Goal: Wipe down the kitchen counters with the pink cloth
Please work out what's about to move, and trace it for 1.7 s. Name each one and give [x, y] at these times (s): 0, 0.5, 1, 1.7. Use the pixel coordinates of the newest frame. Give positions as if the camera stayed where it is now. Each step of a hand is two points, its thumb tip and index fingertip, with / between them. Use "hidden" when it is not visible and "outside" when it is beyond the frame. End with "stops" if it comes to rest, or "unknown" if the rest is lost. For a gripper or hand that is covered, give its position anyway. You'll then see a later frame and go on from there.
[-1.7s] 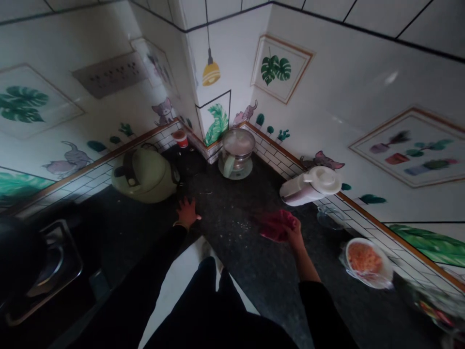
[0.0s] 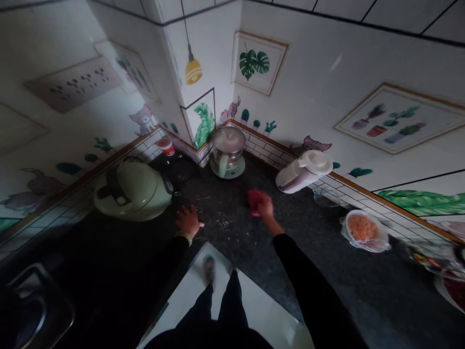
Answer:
pink cloth: [254, 202] [254, 214] [227, 218] [220, 230]
right hand: [255, 205]/[248, 194] [262, 219]/[255, 207] [234, 227]/[235, 213] [220, 239]/[224, 223]

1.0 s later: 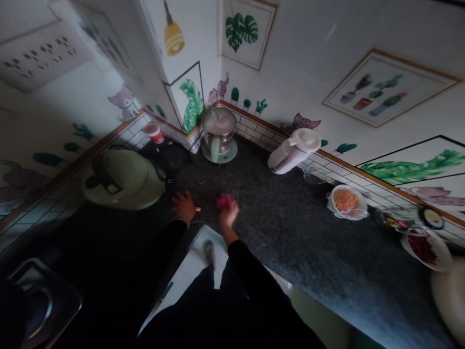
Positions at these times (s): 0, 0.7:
pink cloth: [223, 202] [217, 213]
right hand: [230, 210]/[230, 197] [217, 222]/[221, 207]

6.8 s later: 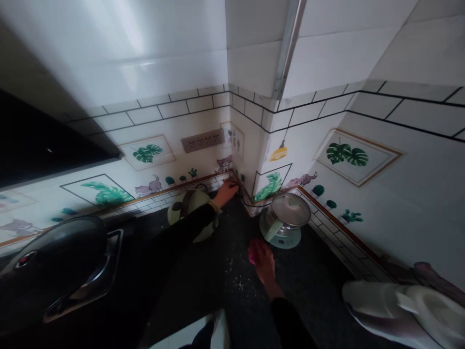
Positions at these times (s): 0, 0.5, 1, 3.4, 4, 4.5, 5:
pink cloth: hidden [253, 249] hidden [258, 253] [264, 283] [297, 296] [268, 291]
small red tub with white rim: [229, 186] [229, 186] [229, 186] [242, 239] [253, 259] [268, 290] [266, 289]
black power cord: [240, 190] [247, 185] [295, 194] [295, 207] stops
left hand: [237, 187]/[237, 190] [236, 189]/[238, 184] [292, 211]/[303, 205] [247, 242]/[240, 226] unknown

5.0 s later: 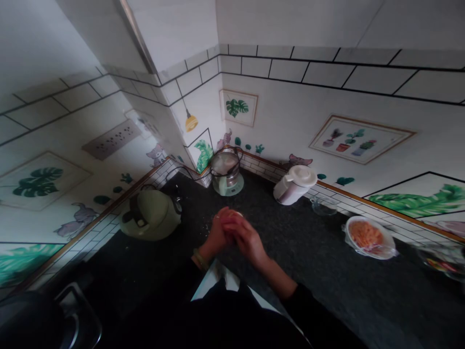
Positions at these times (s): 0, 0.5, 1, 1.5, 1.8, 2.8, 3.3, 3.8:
pink cloth: [232, 224] [243, 227] [233, 216] [217, 219] [228, 248] [226, 219] stops
small red tub with white rim: [231, 224] [232, 228] [219, 219] [207, 221] [198, 213] [250, 158] hidden hidden
right hand: [239, 227]/[230, 223] [242, 226]/[233, 223] [236, 220]/[226, 215] [221, 224]/[212, 223] [226, 238]/[218, 236] [244, 166]/[251, 161] unknown

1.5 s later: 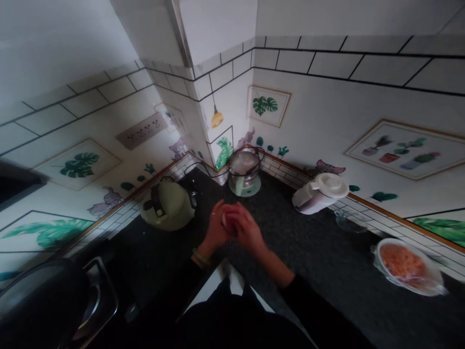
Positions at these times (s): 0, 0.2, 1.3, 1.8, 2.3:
pink cloth: [232, 219] [239, 250] [239, 220] stops
small red tub with white rim: [225, 220] [215, 211] [271, 163] hidden hidden
left hand: [236, 228]/[229, 209] [224, 219]/[212, 202] [244, 184]/[239, 179] [234, 183]/[230, 186] [234, 184]/[230, 185]
right hand: [238, 225]/[228, 222] [239, 239]/[231, 236] [264, 168]/[272, 163] unknown

